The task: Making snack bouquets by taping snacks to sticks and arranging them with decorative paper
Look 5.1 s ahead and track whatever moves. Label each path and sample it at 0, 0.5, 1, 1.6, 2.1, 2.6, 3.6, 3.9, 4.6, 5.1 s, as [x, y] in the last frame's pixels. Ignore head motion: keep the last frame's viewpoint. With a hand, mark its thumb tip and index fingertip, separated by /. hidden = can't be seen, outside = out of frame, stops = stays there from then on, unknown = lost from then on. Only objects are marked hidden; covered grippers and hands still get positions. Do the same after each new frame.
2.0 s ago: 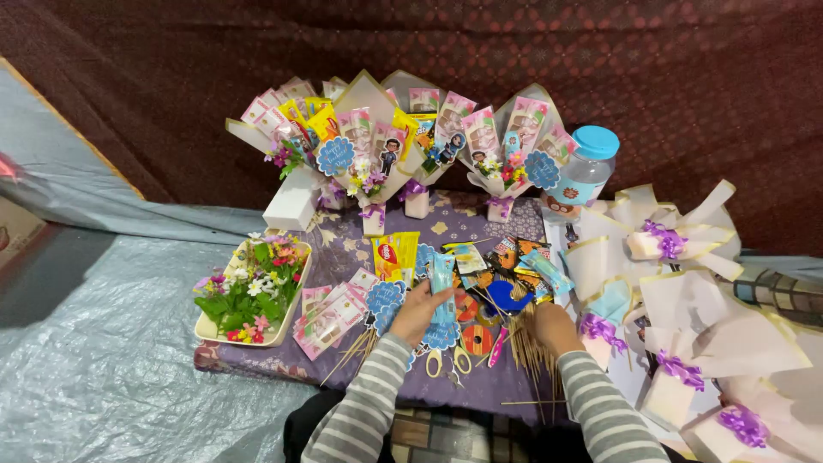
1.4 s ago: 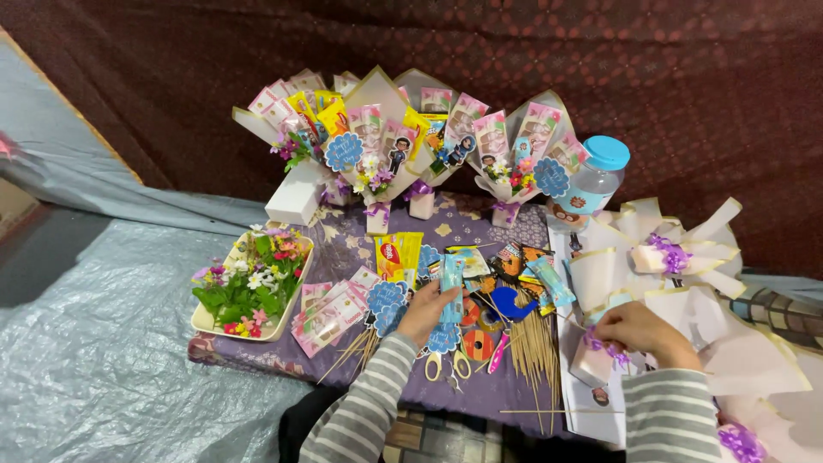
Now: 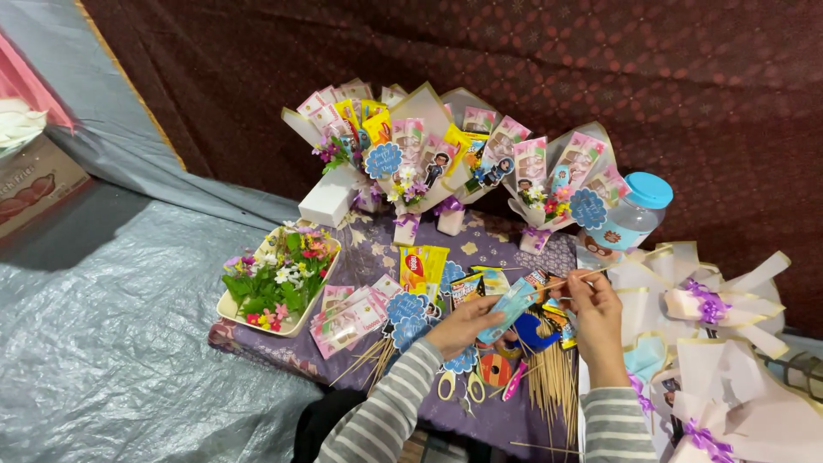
light blue snack packet: [509, 307] [512, 307] [492, 290] [505, 301] [509, 306] [508, 305] [509, 318] [514, 321] [480, 278] [448, 259]
wooden skewer: [579, 278] [587, 270] [504, 328] [566, 289] [580, 290] [580, 290] [561, 287] [571, 287] [489, 256] [478, 300]
left hand: [503, 317]/[510, 302] [496, 306]/[501, 285] [478, 282]/[492, 294] [501, 315]/[510, 309] [504, 319]/[515, 310] [504, 319]/[514, 307] [504, 329]/[515, 318] [508, 334]/[518, 323] [479, 288]/[480, 276] [459, 275]/[456, 261]
right hand: [576, 278]/[573, 276] [571, 283]/[554, 281] [503, 314]/[498, 309] [586, 280]/[578, 280] [598, 276]/[597, 277] [596, 275]/[594, 275] [542, 292]/[545, 285] [582, 278]/[579, 268] [521, 290]/[522, 293] [482, 316]/[469, 316]

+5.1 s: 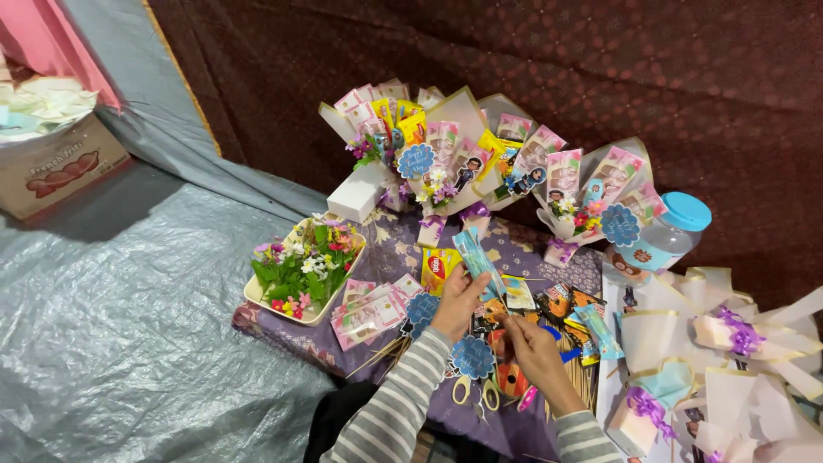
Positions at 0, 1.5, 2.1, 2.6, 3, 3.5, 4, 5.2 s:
light blue snack packet: [477, 262] [498, 285] [521, 309] [557, 290] [555, 291] [514, 299] [491, 278] [495, 292]
wooden skewer: [504, 306] [510, 332] [539, 347] [544, 347] [544, 347] [512, 339] [512, 322] [500, 343]
left hand: [487, 279]/[485, 264] [508, 309]/[504, 284] [533, 339]/[524, 309] [531, 333]/[530, 325] [531, 335]/[532, 331] [515, 301]/[514, 286] [494, 286]/[495, 269] [508, 299]/[505, 293]
right hand: [507, 322]/[493, 321] [513, 340]/[498, 332] [531, 318]/[531, 325] [562, 302]/[564, 307] [551, 304]/[558, 312] [518, 318]/[524, 323] [512, 329]/[510, 322] [511, 331]/[509, 336]

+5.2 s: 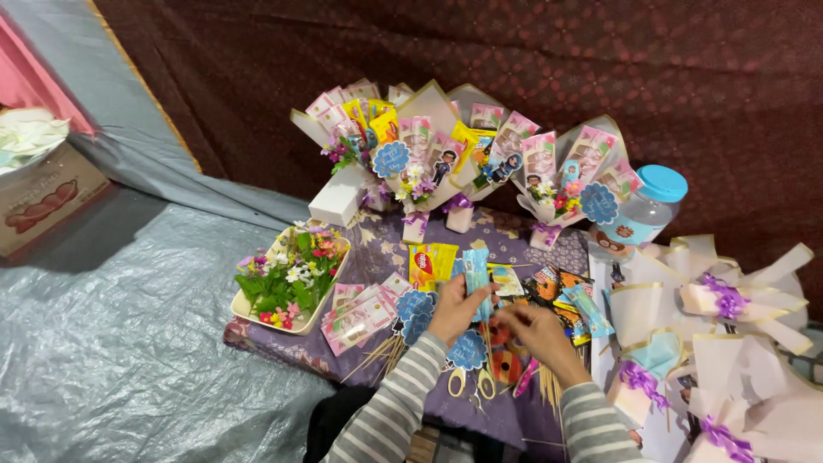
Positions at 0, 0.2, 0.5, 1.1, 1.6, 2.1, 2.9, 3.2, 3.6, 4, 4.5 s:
light blue snack packet: [477, 283] [479, 286] [486, 293] [463, 278] [499, 294] [484, 300] [463, 283] [461, 282] [468, 284] [485, 290] [498, 298]
wooden skewer: [487, 332] [482, 334] [486, 340] [469, 328] [491, 341] [483, 338] [470, 334] [471, 334] [481, 338] [482, 341] [482, 349]
blue tape dispenser: [540, 326] [540, 326] [540, 326] [554, 332] [533, 292] [506, 304] [493, 282] [486, 285] [492, 290] [536, 317] [554, 338]
left hand: [490, 288]/[488, 282] [494, 291]/[492, 285] [500, 300]/[496, 293] [460, 283]/[459, 275] [507, 307]/[509, 292] [486, 323]/[486, 315] [468, 297]/[471, 283] [466, 295]/[477, 275] [475, 293]/[482, 275] [497, 300]/[496, 286] [504, 310]/[497, 289]
right hand: [496, 319]/[496, 325] [565, 302]/[563, 305] [559, 321]/[559, 319] [565, 335]/[575, 333] [537, 309]/[539, 297] [514, 319]/[509, 320] [525, 304]/[526, 312] [526, 310]/[528, 314] [522, 311]/[536, 284] [550, 320]/[576, 301] [526, 303]/[526, 296]

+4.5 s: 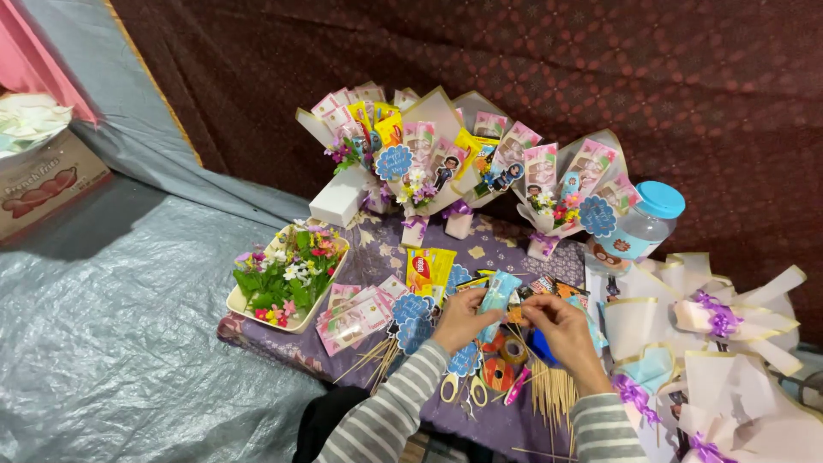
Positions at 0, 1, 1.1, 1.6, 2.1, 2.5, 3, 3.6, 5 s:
light blue snack packet: [496, 304] [507, 309] [506, 311] [517, 317] [490, 285] [494, 284] [492, 286] [523, 291] [488, 265]
wooden skewer: [478, 354] hidden hidden [496, 368] [505, 342] [500, 341] [491, 343] [506, 346] [499, 322]
blue tape dispenser: [543, 347] [543, 347] [543, 347] [543, 347] [543, 347] [543, 347] [543, 347] hidden [520, 300]
left hand: [502, 315]/[496, 294] [508, 321]/[507, 296] [513, 325]/[515, 299] [517, 336]/[516, 314] [497, 296]/[489, 282] [499, 307]/[488, 280] [500, 313]/[484, 281] [518, 327]/[516, 321] [500, 302]/[502, 294]
right hand: [524, 310]/[525, 302] [512, 308]/[532, 289] [514, 311]/[528, 288] [527, 306]/[549, 285] [499, 332]/[498, 342] [493, 329]/[493, 341] [486, 335]/[494, 344] [525, 309]/[527, 312] [521, 323]/[532, 301]

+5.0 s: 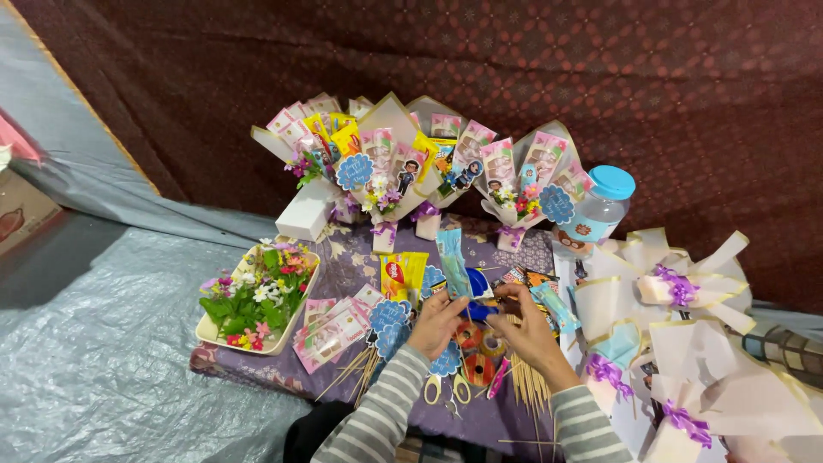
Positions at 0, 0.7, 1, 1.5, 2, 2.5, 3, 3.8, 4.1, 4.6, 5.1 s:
light blue snack packet: [453, 264] [456, 263] [436, 252] [454, 261] [466, 275] [472, 284] [478, 284] [477, 279] [473, 285] [491, 304] [478, 282]
wooden skewer: [469, 319] [470, 323] [463, 312] [470, 321] [462, 330] [463, 338] [467, 338] [474, 337] [466, 342] [484, 358] [470, 338]
blue tape dispenser: [478, 296] [478, 295] [468, 281] [477, 290] [509, 340] [509, 340] [509, 340] [509, 340] [509, 340] [518, 339] [499, 300]
left hand: [468, 299]/[470, 290] [470, 297]/[469, 288] [454, 287]/[457, 280] [470, 294]/[470, 289] [466, 307]/[465, 303] [473, 322]/[475, 311] [474, 322]/[475, 310] [480, 313]/[471, 309] [475, 313]/[471, 307] [490, 335]/[489, 324] [480, 314]/[478, 297]
right hand: [490, 317]/[499, 295] [503, 303]/[493, 310] [496, 306]/[498, 314] [483, 304]/[509, 289] [529, 314]/[544, 308] [475, 319]/[470, 294] [482, 314]/[481, 288] [483, 314]/[501, 282] [524, 300]/[525, 292] [527, 346]/[550, 328] [495, 312]/[500, 306]

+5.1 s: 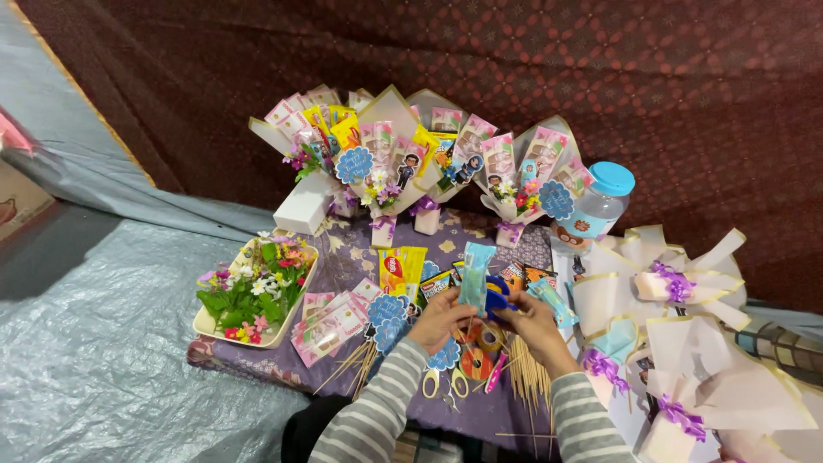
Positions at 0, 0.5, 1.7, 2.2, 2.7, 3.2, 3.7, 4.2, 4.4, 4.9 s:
light blue snack packet: [476, 278] [465, 270] [440, 255] [438, 255] [454, 265] [472, 280] [480, 288] stops
wooden skewer: [467, 334] [460, 328] [457, 320] [459, 320] [467, 327] [463, 336] [462, 343] [465, 345] [466, 343] [472, 343]
blue tape dispenser: [496, 296] [487, 300] [470, 285] [473, 285] [479, 293] [510, 323] [499, 320] [499, 320] [499, 320] hidden
left hand: [478, 311]/[476, 293] [467, 305]/[465, 289] [450, 287]/[445, 279] [450, 286]/[442, 284] [465, 295]/[459, 290] [472, 310]/[468, 301] [478, 318]/[472, 300] [486, 318]/[475, 296] [484, 314]/[475, 291] [480, 308]/[477, 298]
right hand: [492, 308]/[497, 302] [505, 305]/[502, 314] [507, 309]/[502, 303] [505, 313]/[498, 299] [493, 308]/[517, 270] [521, 323]/[543, 287] [487, 315]/[499, 261] [486, 307]/[505, 259] stops

